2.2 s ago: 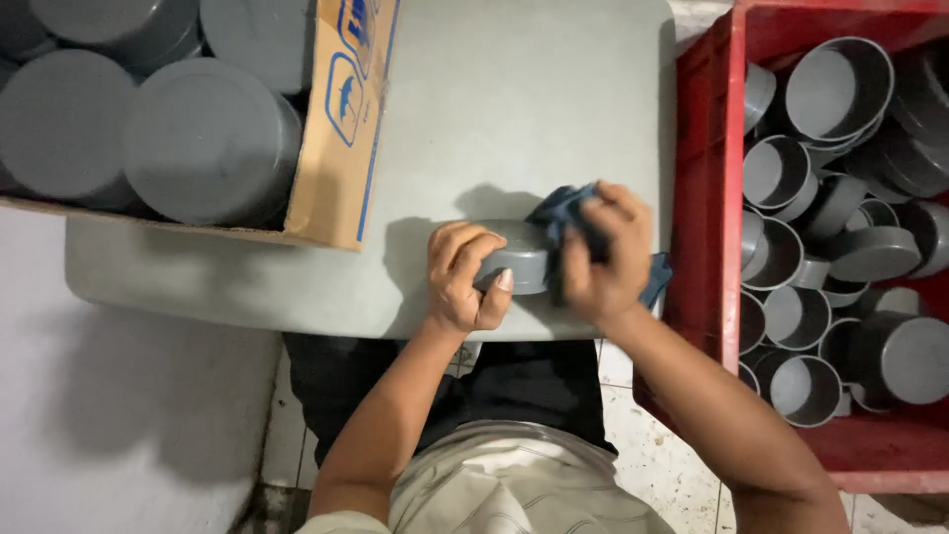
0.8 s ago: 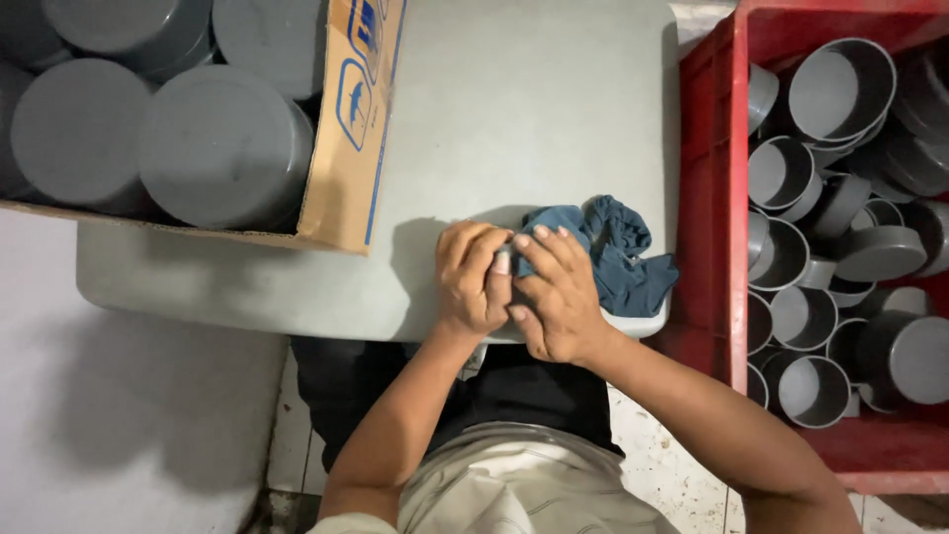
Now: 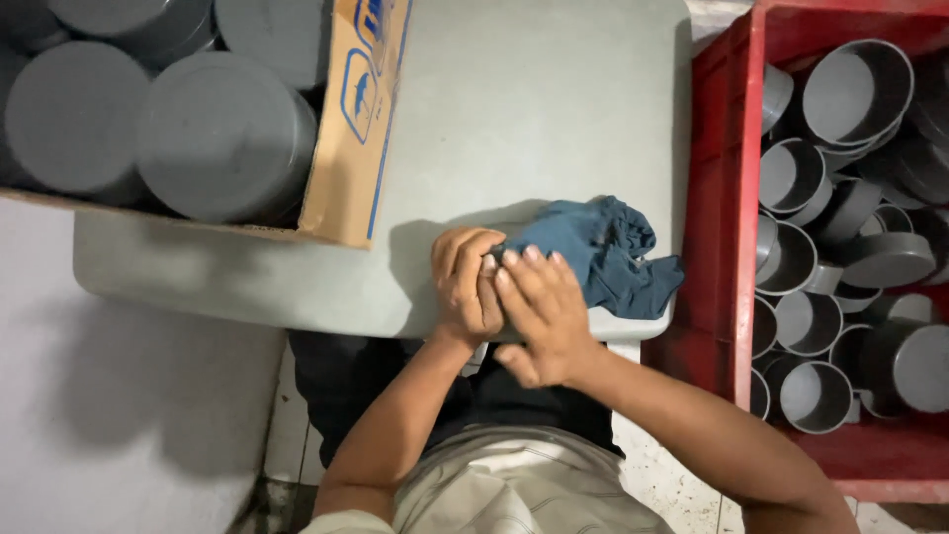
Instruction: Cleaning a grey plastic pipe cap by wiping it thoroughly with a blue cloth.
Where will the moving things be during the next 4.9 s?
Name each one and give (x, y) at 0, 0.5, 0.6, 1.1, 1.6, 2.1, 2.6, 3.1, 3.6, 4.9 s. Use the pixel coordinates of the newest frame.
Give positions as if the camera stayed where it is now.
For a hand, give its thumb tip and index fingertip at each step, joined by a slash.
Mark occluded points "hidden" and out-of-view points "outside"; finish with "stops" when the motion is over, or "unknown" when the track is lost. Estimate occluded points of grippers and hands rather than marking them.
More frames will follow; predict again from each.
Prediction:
blue cloth: (596, 252) (612, 257) (611, 257) (615, 259) (619, 257) (620, 260) (615, 264) (614, 265) (611, 264) (620, 267)
left hand: (484, 261)/(504, 241) (489, 264)/(506, 242) (499, 272)/(507, 246) (502, 276)/(509, 242) (487, 273)/(505, 246) (481, 260)/(494, 232) (504, 279)/(514, 249) (516, 290)/(521, 255) (491, 283)/(504, 250) (488, 279)/(497, 258)
right hand: (498, 362)/(497, 278) (534, 302)/(527, 233) (514, 312)/(503, 250) (552, 275)/(540, 227) (566, 253)/(547, 216) (574, 250)/(548, 216) (553, 282)/(539, 235) (530, 295)/(524, 244) (534, 292)/(530, 242) (569, 264)/(559, 223)

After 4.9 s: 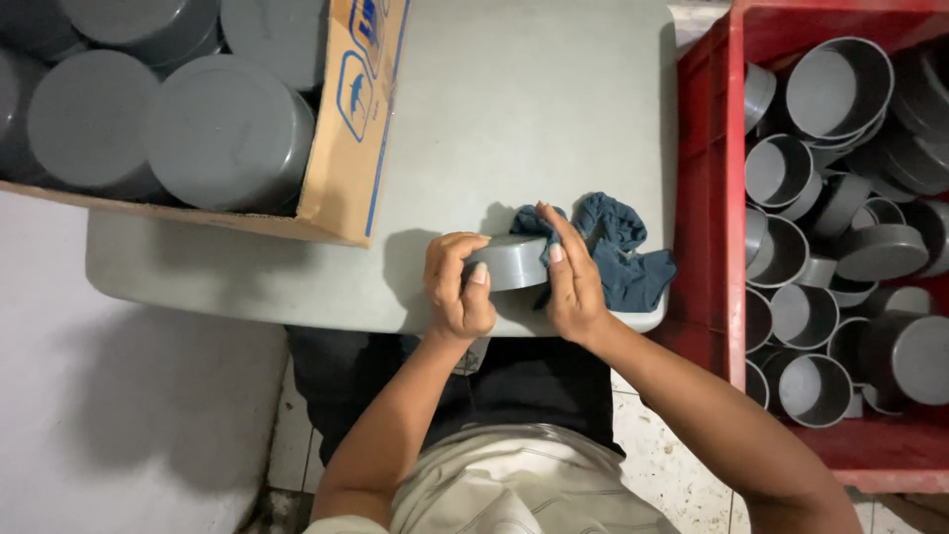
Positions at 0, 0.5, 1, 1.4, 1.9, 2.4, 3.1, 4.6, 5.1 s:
blue cloth: (608, 252) (607, 248) (607, 249) (615, 244) (612, 236) (582, 240) (604, 250) (608, 249) (591, 248)
left hand: (479, 266)/(488, 245) (491, 261)/(493, 229) (506, 277)/(507, 249) (492, 276)/(498, 249) (497, 268)/(500, 242) (506, 279)/(502, 248) (501, 283)/(492, 239) (504, 279)/(495, 235) (501, 288)/(501, 246)
right hand: (559, 251)/(547, 212) (556, 262)/(539, 220) (512, 276)/(505, 228) (573, 229)/(546, 205) (568, 230)/(538, 222) (563, 273)/(584, 256) (559, 247)/(545, 213) (544, 262)/(529, 227) (505, 295)/(490, 255)

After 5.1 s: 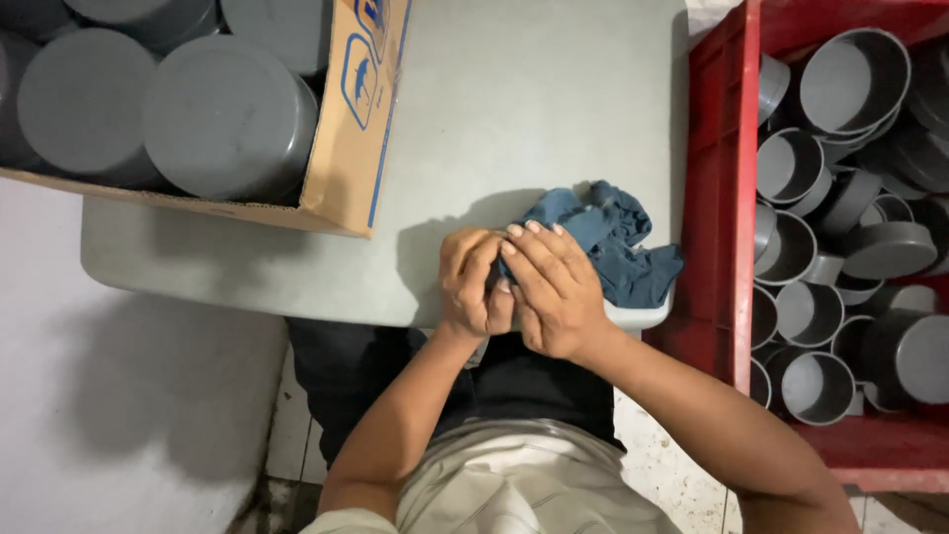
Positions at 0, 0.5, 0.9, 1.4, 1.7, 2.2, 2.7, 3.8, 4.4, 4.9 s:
blue cloth: (602, 243) (615, 244) (614, 244) (616, 244) (616, 243) (616, 243) (609, 241) (623, 267) (636, 262) (632, 263)
left hand: (508, 282)/(510, 240) (494, 272)/(495, 235) (493, 271)/(494, 236) (497, 271)/(495, 235) (496, 271)/(497, 235) (496, 269)/(497, 234) (509, 284)/(513, 244) (516, 294)/(507, 249) (527, 274)/(521, 231) (508, 272)/(499, 238)
right hand: (512, 289)/(499, 248) (572, 228)/(555, 200) (571, 228)/(551, 202) (571, 227)/(551, 201) (572, 226)/(552, 202) (572, 226)/(553, 199) (517, 293)/(503, 253) (533, 299)/(519, 256) (544, 275)/(531, 237) (556, 261)/(546, 219)

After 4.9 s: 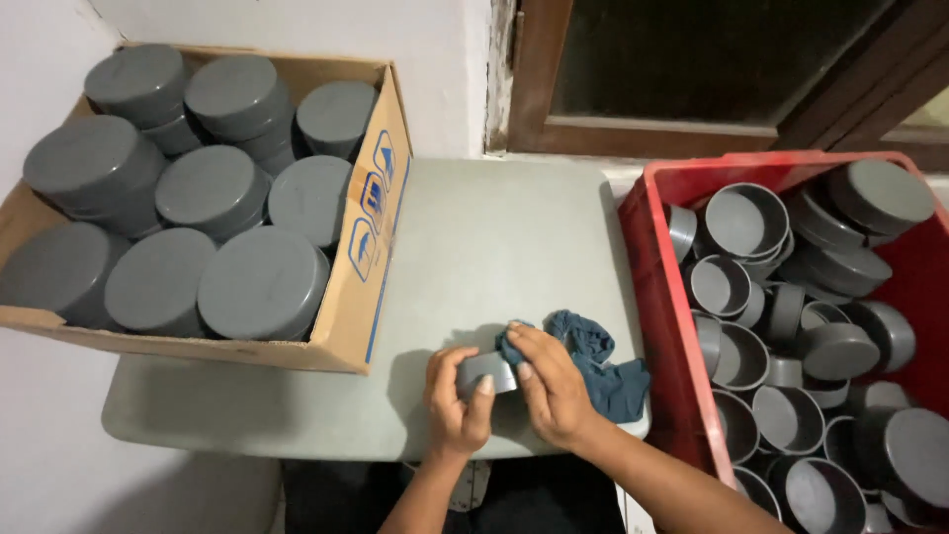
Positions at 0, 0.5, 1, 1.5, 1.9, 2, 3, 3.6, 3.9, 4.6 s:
grey plastic pipe cap: (486, 374) (488, 365) (495, 365) (499, 365) (491, 367) (493, 365) (501, 355) (493, 358) (490, 362) (500, 352)
left hand: (483, 381)/(475, 354) (486, 367)/(486, 346) (490, 361)/(489, 345) (495, 362)/(494, 346) (492, 366)/(490, 350) (496, 365)/(493, 349) (488, 363)/(487, 332) (492, 368)/(477, 330) (492, 368)/(483, 339) (509, 356)/(496, 332)
right hand: (523, 368)/(512, 335) (523, 370)/(508, 341) (525, 358)/(512, 328) (529, 358)/(515, 328) (514, 376)/(503, 342) (524, 372)/(510, 340) (539, 356)/(522, 326) (533, 357)/(518, 326) (512, 382)/(499, 346) (540, 345)/(526, 315)

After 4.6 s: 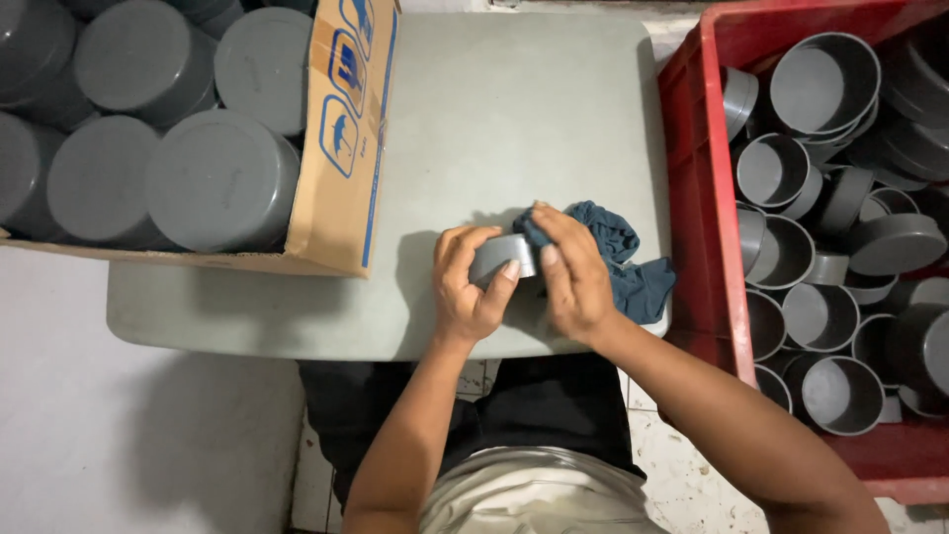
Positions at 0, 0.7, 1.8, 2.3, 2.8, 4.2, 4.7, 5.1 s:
grey plastic pipe cap: (503, 260) (494, 265) (500, 251) (490, 263) (483, 254) (478, 255) (486, 251) (492, 253)
blue cloth: (608, 260) (599, 263) (601, 251) (592, 256) (592, 250) (585, 259) (578, 257) (587, 256)
left hand: (513, 265)/(498, 237) (505, 274)/(490, 243) (472, 243)/(467, 211) (524, 313)/(505, 237) (510, 325)/(503, 235) (493, 310)/(476, 219) (497, 301)/(472, 226) (497, 308)/(488, 230)
right hand: (550, 251)/(535, 215) (528, 291)/(511, 243) (542, 250)/(541, 217) (500, 270)/(497, 230) (538, 301)/(506, 261) (493, 304)/(483, 275) (492, 307)/(494, 274) (482, 314)/(504, 255)

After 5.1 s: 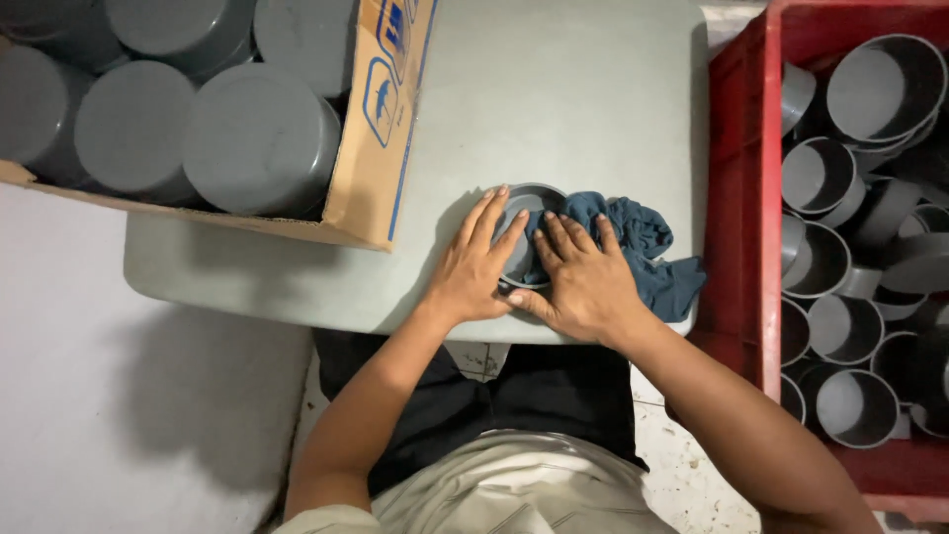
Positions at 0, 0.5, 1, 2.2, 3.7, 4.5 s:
blue cloth: (626, 248) (617, 245) (624, 245) (595, 242) (618, 247) (621, 240)
right hand: (511, 298)/(537, 239) (524, 307)/(524, 279) (505, 289)/(524, 236) (579, 273)/(549, 275) (520, 284)/(518, 248) (527, 298)/(525, 254)

